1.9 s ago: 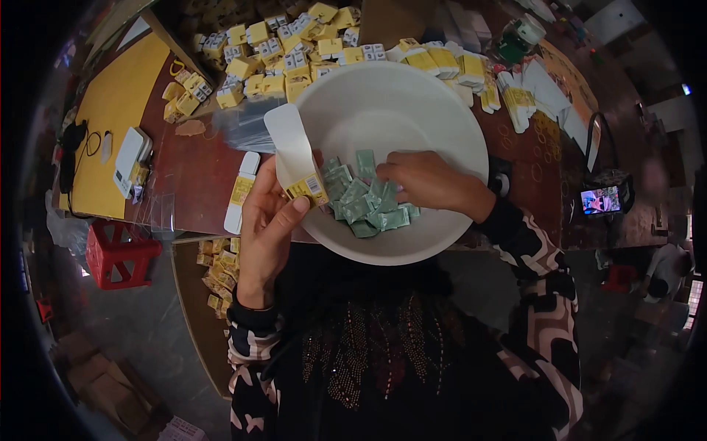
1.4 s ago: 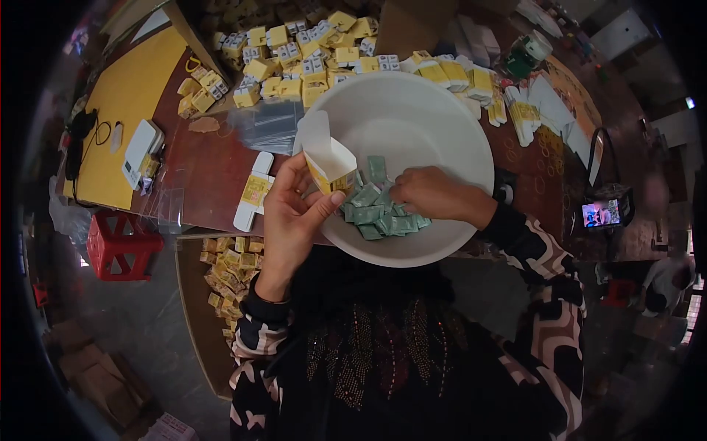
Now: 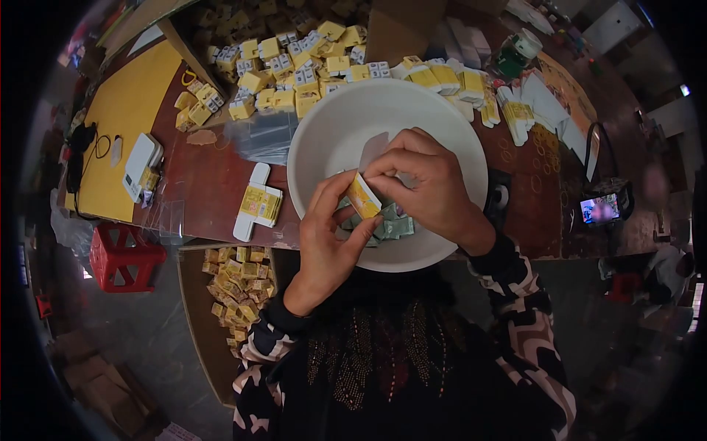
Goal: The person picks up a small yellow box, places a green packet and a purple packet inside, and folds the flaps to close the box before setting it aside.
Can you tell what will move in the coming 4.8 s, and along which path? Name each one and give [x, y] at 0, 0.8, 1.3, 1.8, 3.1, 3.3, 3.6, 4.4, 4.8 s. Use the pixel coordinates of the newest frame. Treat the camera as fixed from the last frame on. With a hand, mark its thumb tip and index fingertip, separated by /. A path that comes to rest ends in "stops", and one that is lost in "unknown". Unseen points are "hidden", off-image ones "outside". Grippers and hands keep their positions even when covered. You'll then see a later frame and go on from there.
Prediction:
small yellow box: [366, 196] [380, 220] [366, 201] [364, 203] hidden hidden hidden hidden hidden
small yellow box: [258, 203] [258, 203] [258, 203] [258, 203] [256, 196] [234, 203] [316, 211] [355, 220] [352, 229]
left hand: [377, 219]/[359, 171] [379, 232]/[376, 189] [371, 222]/[345, 164] [371, 222]/[350, 167] [268, 209]/[232, 178] [247, 211]/[209, 183] [332, 239]/[294, 184] [356, 247]/[343, 220] [349, 240]/[331, 213]
right hand: [376, 179]/[375, 171] [387, 223]/[369, 185] [373, 220]/[365, 194] [377, 202]/[368, 185] [394, 198]/[382, 179] [382, 199]/[370, 179] [338, 239]/[332, 171] [378, 251]/[365, 208] [379, 246]/[367, 208]

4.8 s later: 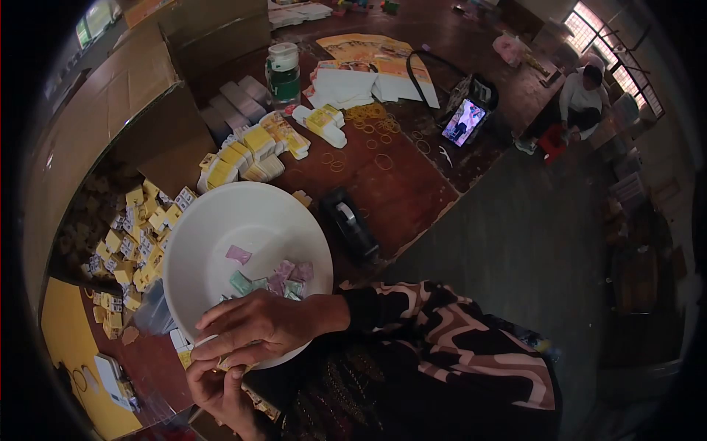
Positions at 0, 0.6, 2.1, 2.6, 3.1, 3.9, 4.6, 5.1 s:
small yellow box: [226, 361] [227, 357] [189, 336] [208, 334] [214, 335] [227, 360] [217, 353] [218, 348]
purple packet: hidden hidden [279, 272] [269, 271] [195, 332] hidden hidden hidden
left hand: [232, 367]/[208, 358] [238, 362]/[204, 355] [198, 354]/[160, 334] [228, 345]/[194, 322] [238, 337]/[199, 326] [252, 360]/[222, 339] [236, 352]/[180, 328] [239, 349]/[184, 323]
right hand: [236, 371]/[205, 356] [240, 371]/[217, 358] [273, 260]/[262, 253] [282, 265]/[276, 261] [212, 322]/[211, 320] [240, 364]/[204, 338] [233, 358]/[206, 348] [222, 337]/[204, 333]

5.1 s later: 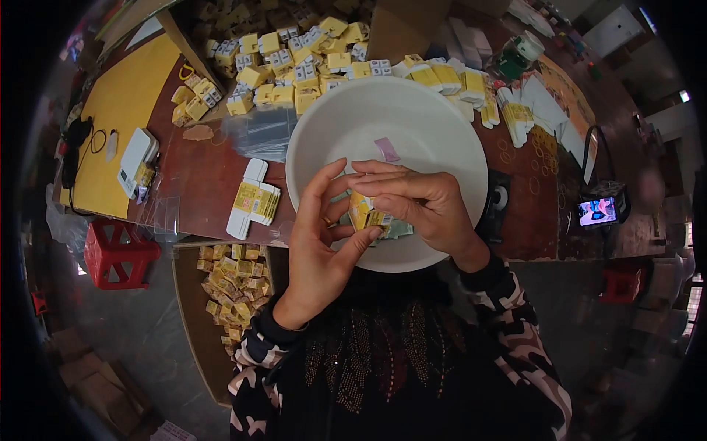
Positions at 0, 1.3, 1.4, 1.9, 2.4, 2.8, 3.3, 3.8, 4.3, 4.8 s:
small yellow box: [255, 200] [252, 194] [241, 194] [349, 228] [370, 240] [359, 226] [358, 227] [369, 229] [372, 227] [365, 220]
left hand: [378, 229]/[339, 159] [264, 210]/[226, 173] [255, 212]/[216, 175] [366, 245]/[349, 194] [366, 252]/[370, 218] [360, 240]/[337, 205] [368, 243]/[352, 206] [375, 238]/[357, 204] [374, 240]/[361, 202] [364, 236]/[365, 215]
right hand: [378, 205]/[359, 186] [392, 197]/[378, 166] [389, 197]/[374, 168] [361, 242]/[360, 169] [368, 255]/[354, 199] [373, 239]/[352, 203] [370, 230]/[358, 205] [380, 211]/[371, 201] [386, 207]/[382, 201] [380, 229]/[380, 216]

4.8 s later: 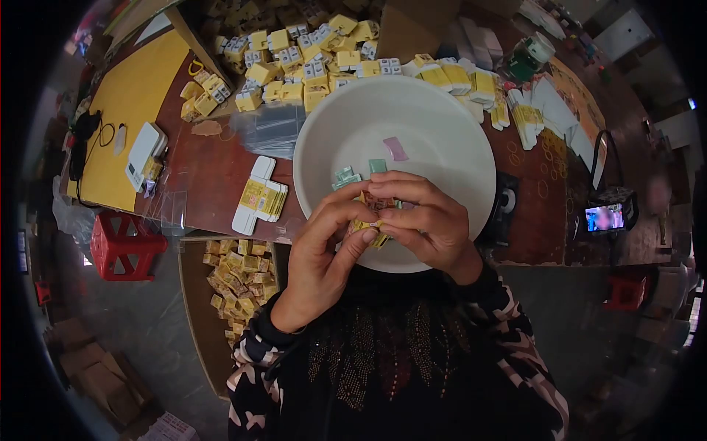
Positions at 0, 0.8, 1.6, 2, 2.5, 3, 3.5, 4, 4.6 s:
small yellow box: [370, 220] [332, 200] [362, 207] [389, 219] [383, 224] [380, 220] [381, 221] [339, 226] hidden
purple packet: [394, 149] hidden [369, 205] [392, 216] hidden hidden hidden hidden hidden
left hand: [369, 236]/[370, 215] [316, 207]/[316, 162] [378, 234]/[355, 185] [388, 252]/[378, 196] [379, 236]/[351, 193] [380, 241]/[356, 187] [381, 241]/[365, 191] [337, 255]/[334, 239] [272, 208]/[242, 172]
right hand: [385, 230]/[385, 216] [397, 159]/[399, 158] [387, 214]/[375, 203] [390, 263]/[370, 180] [378, 241]/[366, 194] [380, 231]/[367, 203] [389, 215]/[378, 200] [385, 239]/[372, 192] [413, 190]/[403, 169]

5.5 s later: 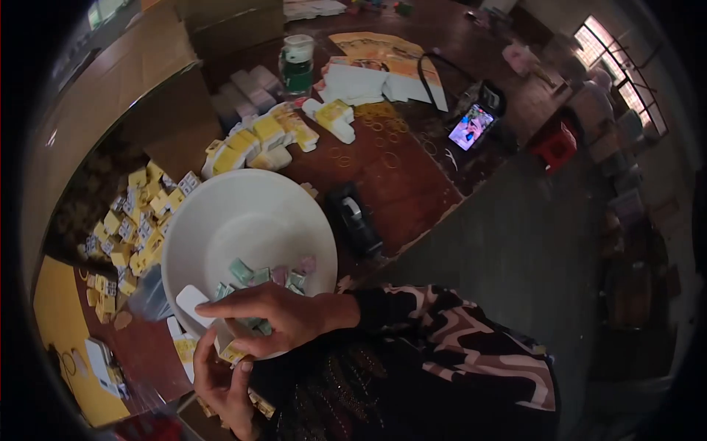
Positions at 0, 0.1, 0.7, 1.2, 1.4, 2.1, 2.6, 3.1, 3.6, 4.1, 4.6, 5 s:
small yellow box: [226, 344] [226, 341] [230, 350] [229, 349] [223, 347] [232, 332] [228, 338] [235, 333] [234, 340] [223, 346] [231, 342] [212, 300]
left hand: [248, 362]/[212, 331] [244, 359]/[212, 331] [244, 358]/[223, 345] [245, 358]/[221, 339] [234, 354]/[186, 328] [251, 341]/[190, 307] [244, 340]/[189, 310] [236, 338]/[208, 307] [235, 342]/[220, 312] [222, 340]/[205, 318] [209, 348]/[203, 323] [228, 335]/[161, 314]
right hand: [243, 345]/[203, 304] [243, 349]/[201, 306] [243, 362]/[207, 339] [236, 357]/[207, 343] [232, 354]/[203, 333] [233, 329]/[217, 323] [240, 337]/[218, 326] [252, 349]/[212, 319] [253, 346]/[212, 324] [248, 345]/[214, 323] [256, 347]/[224, 312] [218, 291]/[214, 275]

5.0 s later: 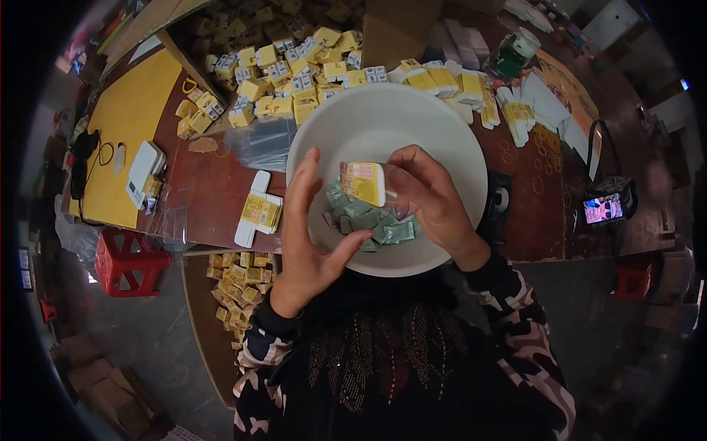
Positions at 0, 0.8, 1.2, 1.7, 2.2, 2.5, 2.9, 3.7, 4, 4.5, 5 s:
small yellow box: [363, 183] [309, 199] [334, 203] [351, 208] [356, 209] [366, 221] [362, 229] [346, 219] [347, 219] [351, 224] [348, 218]
purple packet: hidden hidden [404, 184] [362, 201] [355, 203] [369, 212] hidden hidden hidden hidden hidden
left hand: [361, 225]/[309, 156] [324, 212]/[310, 170] [350, 218]/[333, 181] [369, 232]/[347, 180] [364, 242]/[327, 183] [371, 249]/[352, 192] [370, 247]/[347, 203] [359, 243]/[328, 175] [359, 241]/[330, 176] [352, 237]/[331, 190] [350, 233]/[344, 214]
right hand: [392, 180]/[386, 163] [406, 215]/[403, 208] [412, 181]/[404, 165] [371, 186]/[372, 177] [406, 235]/[374, 153] [370, 251]/[351, 180] [364, 237]/[346, 205] [358, 225]/[345, 205] [357, 223]/[345, 205] [360, 223]/[347, 201] [362, 226]/[354, 211]

